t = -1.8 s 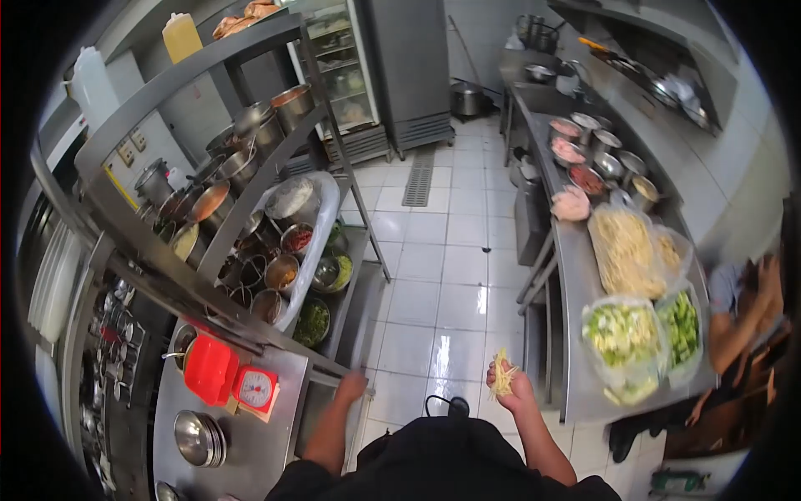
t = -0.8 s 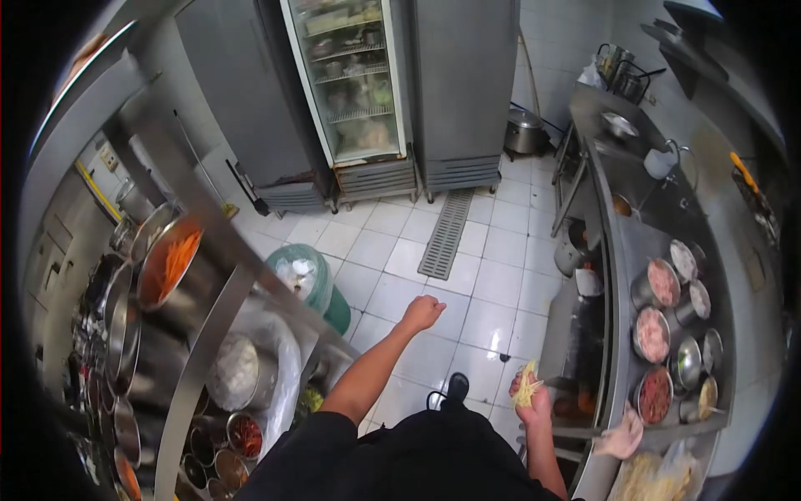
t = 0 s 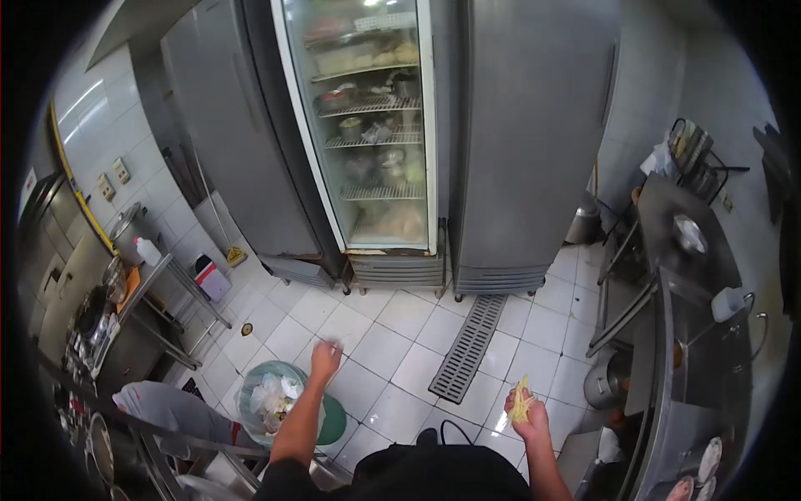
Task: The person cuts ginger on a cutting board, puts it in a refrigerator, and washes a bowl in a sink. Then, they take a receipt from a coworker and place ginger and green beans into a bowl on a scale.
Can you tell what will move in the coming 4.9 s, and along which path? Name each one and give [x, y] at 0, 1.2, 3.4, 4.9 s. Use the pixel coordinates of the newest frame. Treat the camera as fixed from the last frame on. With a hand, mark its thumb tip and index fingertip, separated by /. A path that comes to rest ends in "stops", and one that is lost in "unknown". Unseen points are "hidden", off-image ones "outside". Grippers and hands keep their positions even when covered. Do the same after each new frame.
handful of shredded ginger: [521, 401] [491, 239] hidden hidden
glass refrigerator door: [369, 119] [389, 134] [277, 267] hidden
left hand: [341, 348]/[335, 344] [436, 64]/[428, 63] [189, 203]/[178, 214] unknown
right hand: [526, 389]/[519, 387] [490, 230]/[485, 232] [371, 136]/[372, 139] unknown

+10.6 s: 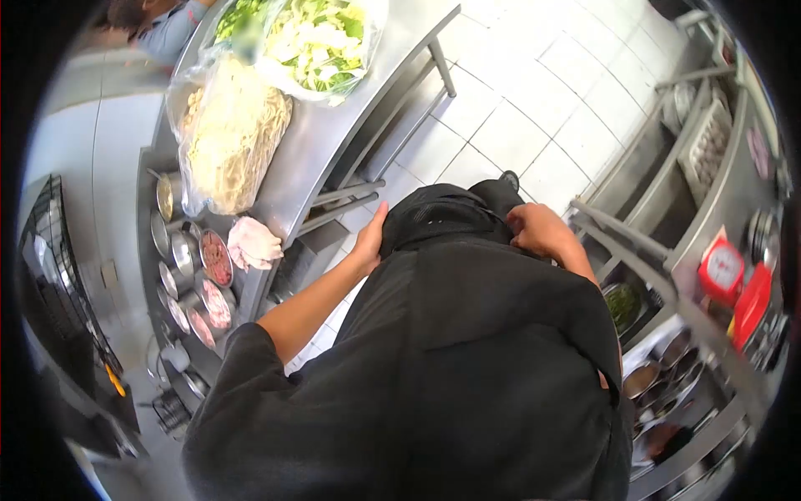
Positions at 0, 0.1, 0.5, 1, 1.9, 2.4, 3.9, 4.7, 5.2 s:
left hand: [383, 202]/[401, 213] [394, 191]/[402, 198] [485, 135]/[481, 124] [523, 10]/[512, 12] outside [593, 11]/[588, 19] outside outside outside
right hand: [516, 241]/[511, 222] [528, 204]/[519, 179] [534, 104]/[527, 98] [609, 11]/[603, 7] outside [590, 8]/[585, 7] outside outside outside

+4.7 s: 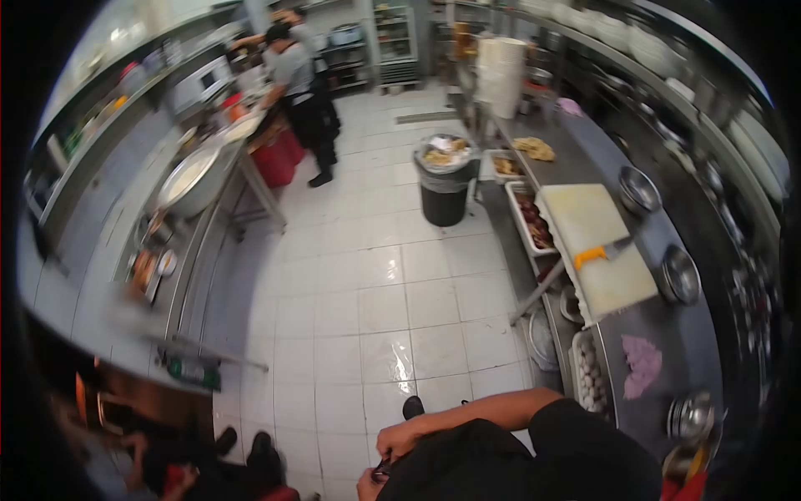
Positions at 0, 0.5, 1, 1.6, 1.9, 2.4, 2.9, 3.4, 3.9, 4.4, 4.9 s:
white paper receipt: hidden hidden hidden [343, 25] [343, 25] [343, 25] [393, 39] [387, 49] [440, 15] [527, 211] [620, 313]
left hand: [378, 473]/[371, 472] [331, 411]/[327, 406] [391, 305]/[394, 320] [346, 235]/[348, 250] [361, 167]/[358, 169] [382, 57]/[379, 60] [374, 51]/[374, 58] [385, 69]/[380, 71] [432, 65]/[436, 56] [508, 159]/[533, 153] [629, 227]/[632, 234]
right hand: [397, 464]/[390, 460] [437, 355]/[427, 355] [510, 353]/[507, 354] [401, 168]/[401, 168] [466, 225]/[469, 229] [473, 197]/[473, 199] [458, 207]/[457, 209] [434, 214]/[433, 219] [470, 170]/[468, 177] [521, 166]/[527, 169] [630, 231]/[638, 242]

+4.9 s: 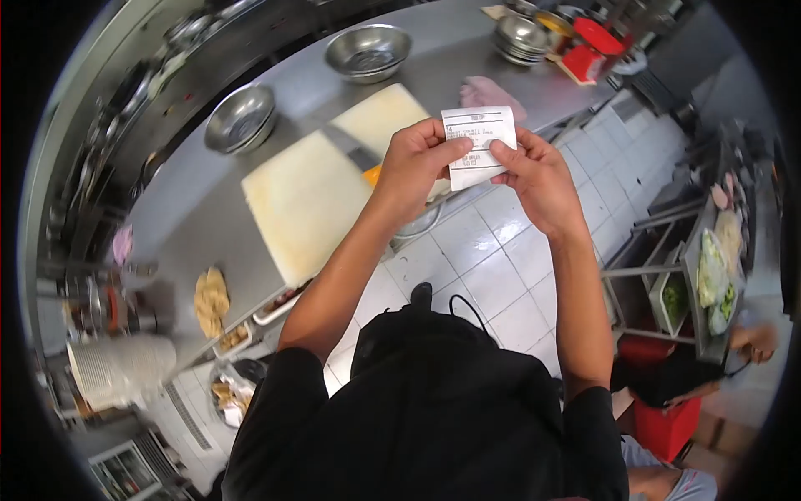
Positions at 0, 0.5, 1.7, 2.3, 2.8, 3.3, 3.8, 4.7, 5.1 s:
white paper receipt: [478, 144] [500, 78] hidden hidden hidden hidden hidden hidden hidden
steel mixing bowl: [522, 35] [522, 35] [522, 35] [520, 37] [554, 35] [645, 86] [655, 80] [648, 73] [638, 83]
pinch of ginger strips: hidden hidden hidden hidden hidden hidden hidden [635, 2] [657, 43]
left hand: [466, 142]/[470, 136] [526, 36]/[528, 34] outside [501, 24]/[496, 21] [543, 23]/[536, 21] [646, 80]/[641, 74] [661, 80]/[657, 78] [658, 74]/[654, 72] [648, 86]/[643, 84]
right hand: [496, 145]/[488, 128] [536, 62]/[528, 45] [578, 76]/[574, 74] [581, 59]/[577, 54] [636, 95]/[632, 91] [683, 73]/[682, 70] [679, 27]/[676, 22] [655, 0]/outside [676, 43]/[673, 39]

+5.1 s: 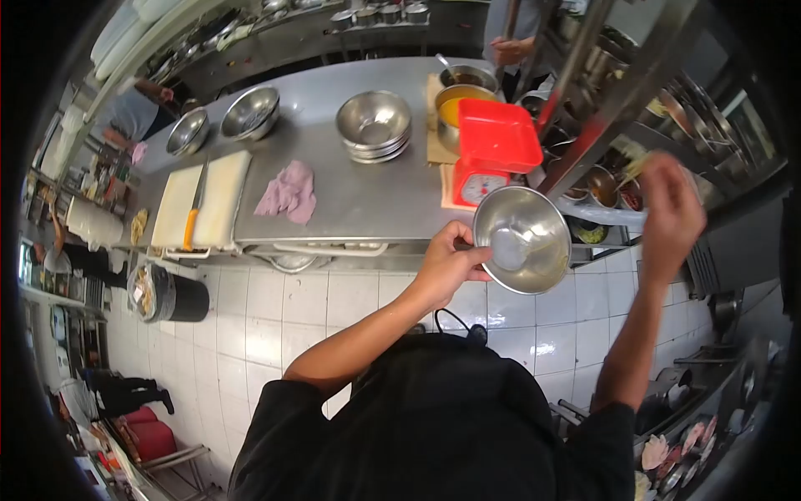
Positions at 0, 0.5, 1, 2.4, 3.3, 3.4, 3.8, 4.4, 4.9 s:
steel mixing bowl: [521, 239] [376, 209] [359, 195] hidden hidden hidden hidden hidden hidden
steel mixing bowl: [373, 120] [373, 120] [374, 121] [590, 278] [621, 239] [622, 239] [621, 239] [620, 234] [614, 254]
pinch of ginger strips: [632, 169] [377, 219] [368, 207] hidden hidden hidden hidden hidden hidden
handful of green beans: hidden hidden hidden hidden hidden hidden hidden [618, 235] [612, 255]
left hand: [489, 250]/[473, 242] [359, 234]/[350, 238] [350, 127]/[323, 126] [580, 291]/[575, 287] [616, 246]/[608, 241] [617, 244]/[609, 240] [618, 247]/[613, 245] [616, 246]/[613, 244] [606, 264]/[603, 264]
right hand: [652, 168]/[652, 156] [452, 286]/[451, 282] [465, 282]/[462, 272] [609, 204]/[613, 194] [615, 205]/[616, 196] [615, 206]/[616, 197] [617, 201]/[618, 193] [623, 239]/[624, 229] [617, 217]/[624, 207]

